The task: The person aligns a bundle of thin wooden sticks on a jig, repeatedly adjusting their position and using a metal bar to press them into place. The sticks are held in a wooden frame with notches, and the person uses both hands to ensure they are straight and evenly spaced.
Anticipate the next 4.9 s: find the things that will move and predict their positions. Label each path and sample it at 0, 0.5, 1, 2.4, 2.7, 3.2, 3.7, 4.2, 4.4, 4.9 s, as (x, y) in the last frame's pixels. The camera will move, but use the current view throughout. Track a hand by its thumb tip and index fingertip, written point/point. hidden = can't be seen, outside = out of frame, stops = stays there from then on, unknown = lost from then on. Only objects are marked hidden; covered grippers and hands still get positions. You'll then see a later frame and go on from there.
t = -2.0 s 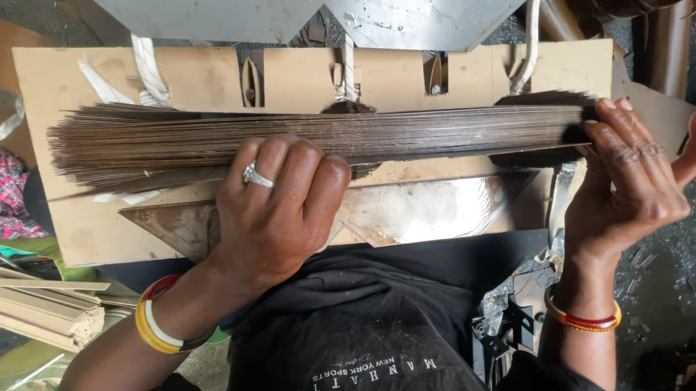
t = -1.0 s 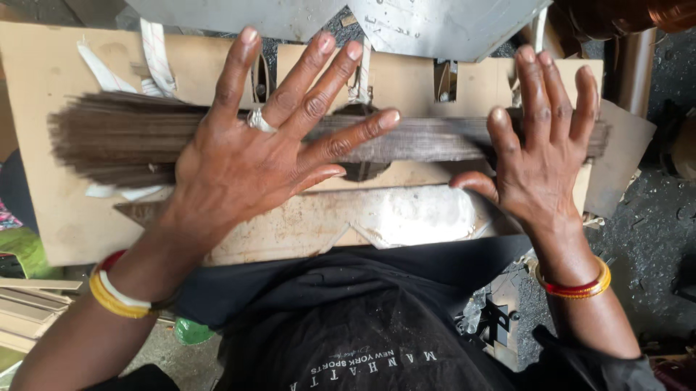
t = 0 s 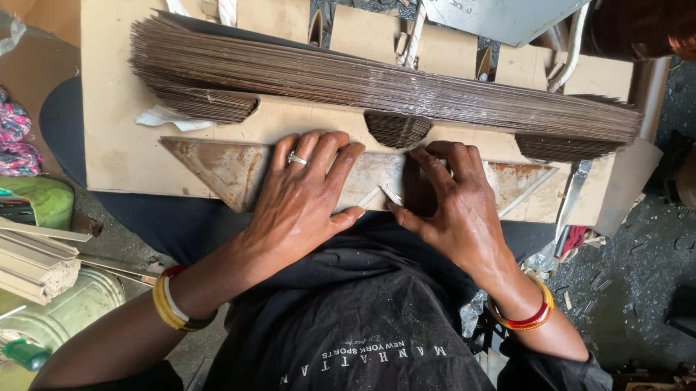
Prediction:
thin notched metal strip: (372, 176) (387, 200) (356, 176) (389, 117) (419, 123) (384, 111) hidden hidden hidden hidden
left hand: (359, 214)/(354, 148) (372, 203)/(379, 176) (187, 152)/(196, 133) (343, 117)/(353, 97) (393, 101)/(382, 112) (330, 122)/(380, 33) (363, 131)/(422, 72) (357, 218)/(349, 145) (358, 210)/(352, 145) (364, 213)/(360, 142)
right hand: (396, 211)/(416, 152) (410, 212)/(443, 173) (473, 215)/(466, 192) (478, 131)/(497, 133) (478, 131)/(488, 135) (475, 132)/(483, 76) (491, 124)/(489, 88) (402, 209)/(423, 151) (401, 208)/(423, 151) (404, 203)/(427, 149)

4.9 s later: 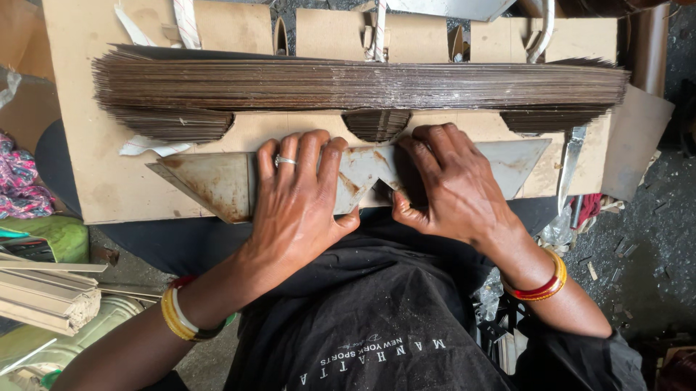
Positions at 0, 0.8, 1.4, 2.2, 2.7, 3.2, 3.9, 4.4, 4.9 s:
knife with dark wrapped handle: (570, 163) (570, 163) (570, 163) (570, 163) (570, 163) (570, 163) (574, 177) (650, 205) (595, 182)
thin notched metal strip: (368, 166) (361, 192) (453, 111) (457, 121) (447, 121) (401, 120) (396, 111) (404, 103) (406, 99)
left hand: (357, 211)/(340, 142) (290, 200)/(324, 184) (369, 113)/(411, 93) (351, 126)/(415, 97) (402, 124)/(421, 103) (378, 112)/(374, 122) (364, 101)/(362, 103) (366, 93)/(371, 103) (367, 86)/(376, 101)
right hand: (395, 196)/(409, 139) (516, 192)/(505, 183) (650, 122)/(644, 112) (664, 109)/(649, 108) (665, 111)/(646, 107) (612, 118)/(601, 109) (587, 133)/(607, 115) (672, 182)/(679, 175) (639, 194)/(664, 167)

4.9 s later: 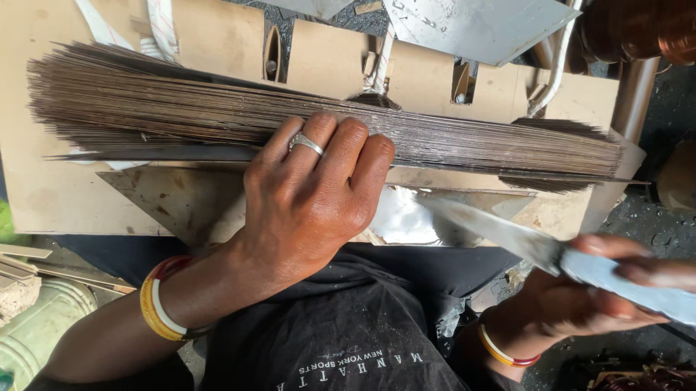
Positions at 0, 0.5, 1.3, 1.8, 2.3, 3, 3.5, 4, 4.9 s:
knife with dark wrapped handle: (568, 260) (527, 227) (489, 239) (483, 243) (505, 236) (532, 227) stops
thin notched metal strip: (394, 164) (394, 163) (387, 166) (389, 162) (384, 159) (377, 154) hidden hidden hidden
thin notched metal strip: (381, 209) (381, 209) (381, 209) (381, 209) (381, 209) (381, 209) (381, 209) (347, 204) (337, 204)
left hand: (355, 130)/(361, 150) (358, 131)/(360, 148) (359, 156)/(364, 150) (362, 145)/(364, 152) (361, 157)/(359, 162) (364, 167)/(389, 68) (353, 169)/(405, 94) (340, 244)/(342, 169) (322, 237)/(315, 175)
right hand: (607, 280)/(635, 256) (533, 230)/(558, 216) (493, 260)/(515, 243) (480, 263)/(513, 251) unknown

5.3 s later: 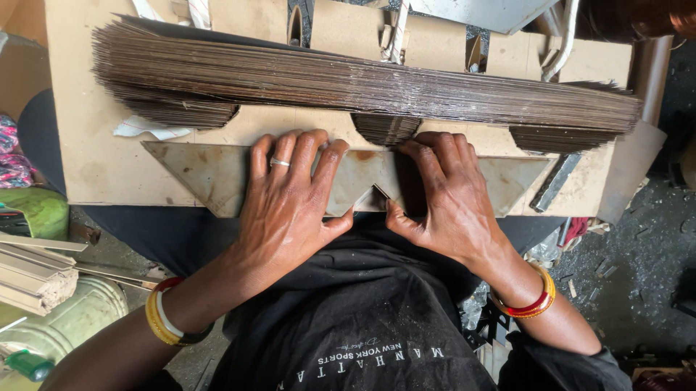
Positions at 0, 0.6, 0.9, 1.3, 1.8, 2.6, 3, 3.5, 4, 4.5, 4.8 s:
thin notched metal strip: (364, 171) (368, 172) (368, 173) (373, 174) (356, 187) (338, 105) (347, 111) (334, 107) (365, 111) (393, 114) (405, 120)
left hand: (349, 210)/(339, 144) (355, 217)/(339, 148) (356, 215)/(338, 148) (355, 221)/(343, 151) (330, 204)/(343, 179) (27, 72)/(34, 67) (12, 50)/(36, 65) (24, 61)/(34, 71) (42, 90)/(74, 98) (342, 123)/(343, 104) (376, 104)/(362, 118)
right hand: (392, 205)/(407, 145) (387, 209)/(407, 147) (388, 208)/(406, 147) (395, 221)/(419, 160) (440, 194)/(452, 195) (433, 140)/(436, 122) (434, 135)/(439, 125) (430, 138)/(436, 128) (438, 130)/(457, 122) (447, 123)/(465, 125) (444, 127)/(457, 132)

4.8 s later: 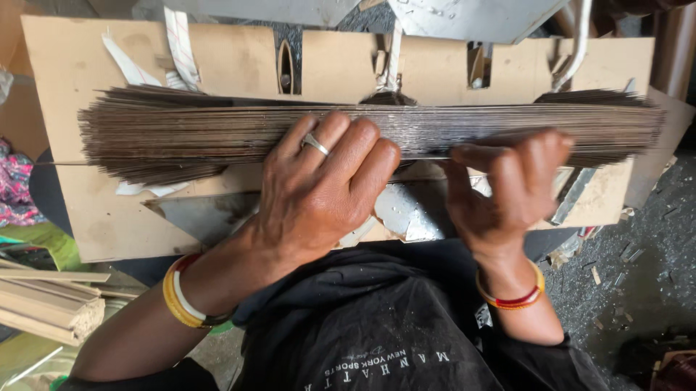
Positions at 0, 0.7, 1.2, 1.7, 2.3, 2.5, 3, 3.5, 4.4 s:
thin notched metal strip: (405, 160) (380, 152) hidden hidden hidden hidden hidden hidden hidden
thin notched metal strip: (386, 201) (386, 201) (386, 201) (376, 198) (379, 196) (379, 195) (379, 195) (380, 200) (396, 216)
left hand: (374, 144)/(361, 160) (334, 174)/(371, 84) (356, 204)/(394, 173) (363, 239)/(346, 170) (366, 241)/(348, 172) (365, 237)/(347, 173) (366, 237)/(346, 173) (362, 243)/(348, 178) (346, 223)/(363, 212)
right hand: (448, 152)/(461, 158) (477, 141)/(466, 102) (440, 198)/(463, 153) (405, 234)/(415, 169) (403, 234)/(419, 169) (401, 237)/(420, 171) (405, 233)/(419, 171) (401, 241)/(416, 174) (636, 192)/(618, 190)

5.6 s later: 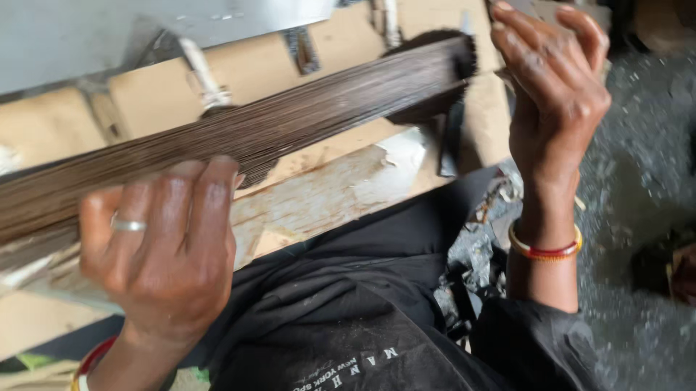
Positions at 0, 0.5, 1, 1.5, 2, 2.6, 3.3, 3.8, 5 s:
thin notched metal strip: (250, 166) (241, 163) (232, 163) hidden hidden hidden hidden hidden hidden
thin notched metal strip: (259, 211) (259, 211) (259, 211) (259, 211) (255, 208) (257, 212) (164, 189) (165, 199) (164, 188)
left hand: (226, 171)/(224, 161) (198, 166)/(195, 178) (225, 178)/(193, 82) (212, 182)/(213, 120) (265, 259)/(209, 194) (198, 244)/(194, 230) outside outside outside
right hand: (514, 61)/(497, 38) (480, 55)/(459, 46) (384, 151)/(366, 25) (348, 165)/(310, 99) (303, 237)/(290, 168) (352, 197)/(346, 173) (328, 155)/(326, 139) (347, 157)/(342, 142) (325, 143)/(314, 135)

